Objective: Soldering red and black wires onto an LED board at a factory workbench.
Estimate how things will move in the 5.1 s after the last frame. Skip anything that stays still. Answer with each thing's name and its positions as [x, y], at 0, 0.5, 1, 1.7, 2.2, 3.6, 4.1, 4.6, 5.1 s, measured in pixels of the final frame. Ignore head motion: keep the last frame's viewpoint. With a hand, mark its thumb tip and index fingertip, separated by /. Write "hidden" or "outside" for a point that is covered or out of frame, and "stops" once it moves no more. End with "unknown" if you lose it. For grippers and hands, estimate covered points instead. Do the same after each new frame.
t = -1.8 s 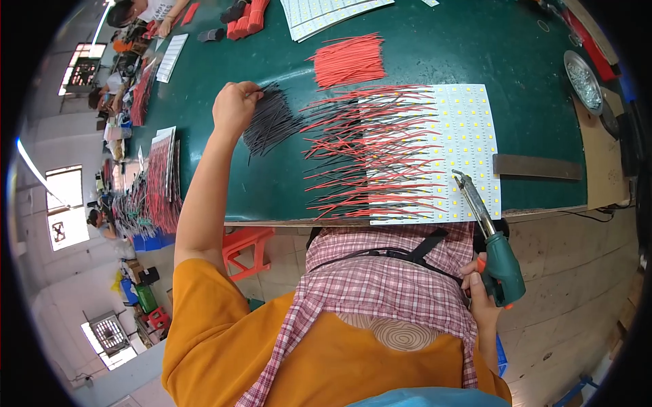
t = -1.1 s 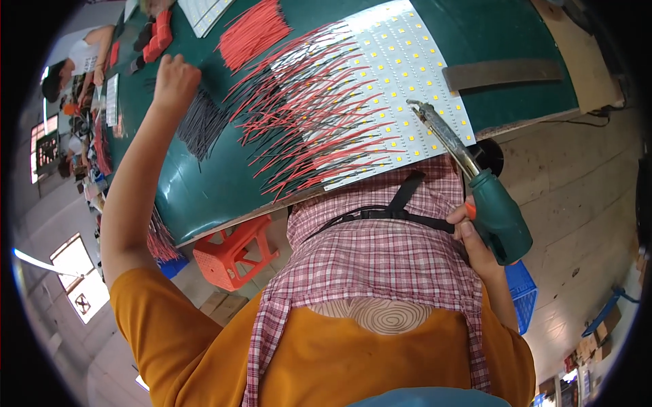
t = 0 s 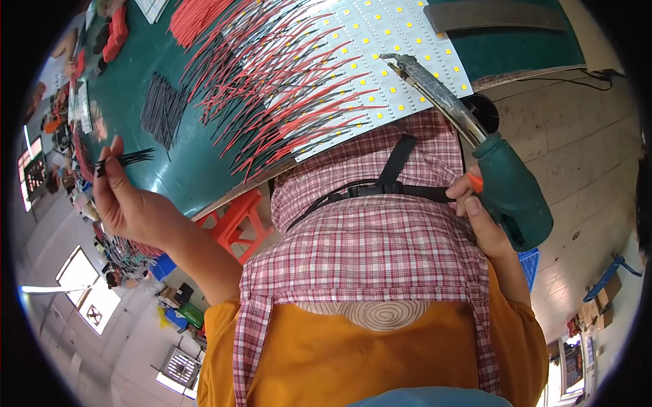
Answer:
green-handled soldering gun: [489, 149] [492, 189] [488, 197] [490, 188] [482, 183] [490, 179] [484, 169] [480, 173] [487, 160]
left hand: [114, 159]/[113, 148] [365, 126]/[374, 110] [373, 131]/[379, 113] [365, 127]/[371, 110] [363, 114]/[368, 97] [363, 119]/[367, 105] [355, 108]/[363, 88] [357, 112]/[362, 90] [341, 95]/[351, 75]
right hand: [463, 202]/[464, 159] [471, 227]/[467, 209] [466, 231]/[465, 219] [465, 224]/[460, 212] [457, 218]/[458, 207] [462, 219]/[462, 210] [461, 211]/[459, 198] [464, 207]/[460, 195] [473, 199]/[459, 191]

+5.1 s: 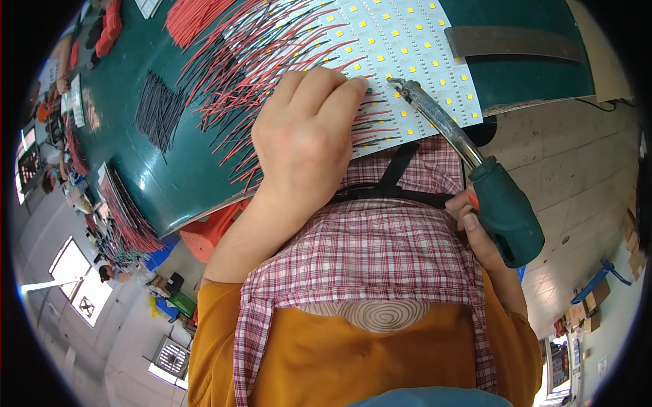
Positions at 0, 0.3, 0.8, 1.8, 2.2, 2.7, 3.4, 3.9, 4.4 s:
small bunch of black wires: hidden hidden hidden [333, 73] [372, 83] [376, 94] [366, 73] [371, 71] [376, 70]
left hand: [347, 105]/[358, 86] [355, 102]/[363, 83] [359, 100]/[364, 88] [312, 88]/[322, 74] [351, 100]/[360, 78] [354, 111]/[364, 91] [345, 88]/[354, 70] [354, 97]/[362, 77] [352, 85]/[364, 67]
right hand: [470, 209]/[457, 200] [458, 213]/[453, 198] [457, 215]/[453, 202] [461, 209]/[453, 197] [454, 209]/[451, 195] [456, 218]/[451, 205] [452, 207]/[449, 197] [460, 212]/[457, 188] [460, 208]/[455, 194]

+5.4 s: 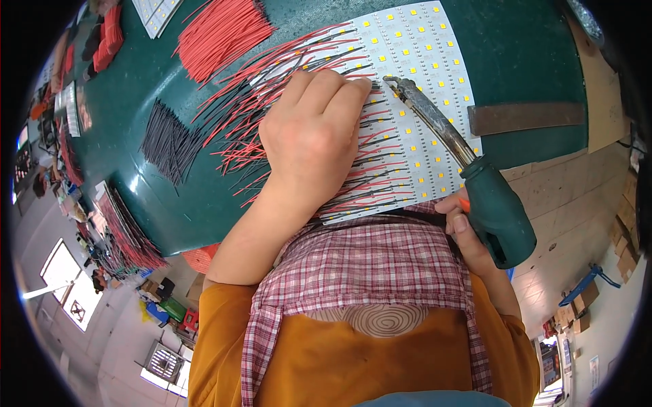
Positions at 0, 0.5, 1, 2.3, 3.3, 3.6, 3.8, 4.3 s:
green-handled soldering gun: [477, 171] [469, 176] [477, 174] [495, 165] [480, 246] [479, 242] [477, 242] [485, 235]
left hand: [347, 102]/[361, 86] [355, 110]/[365, 89] [358, 113]/[367, 92] [173, 114]/[174, 101] [394, 192]/[415, 189] [394, 189]/[417, 187] [395, 190]/[419, 187] [403, 194]/[416, 186]
right hand: [450, 217]/[445, 199] [447, 216]/[444, 206] [451, 219]/[451, 187] [462, 215]/[462, 186] [456, 269]/[453, 260] [452, 265]/[451, 257] [452, 265]/[451, 256] [457, 259]/[454, 256]

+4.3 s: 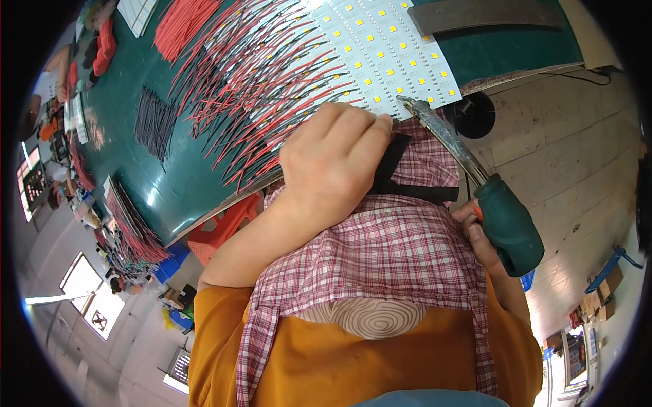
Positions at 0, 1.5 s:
green-handled soldering gun: [490, 189] [491, 173]
left hand: [371, 132]/[379, 117] [356, 112]/[366, 95]
right hand: [462, 221]/[457, 217] [462, 211]/[460, 198]

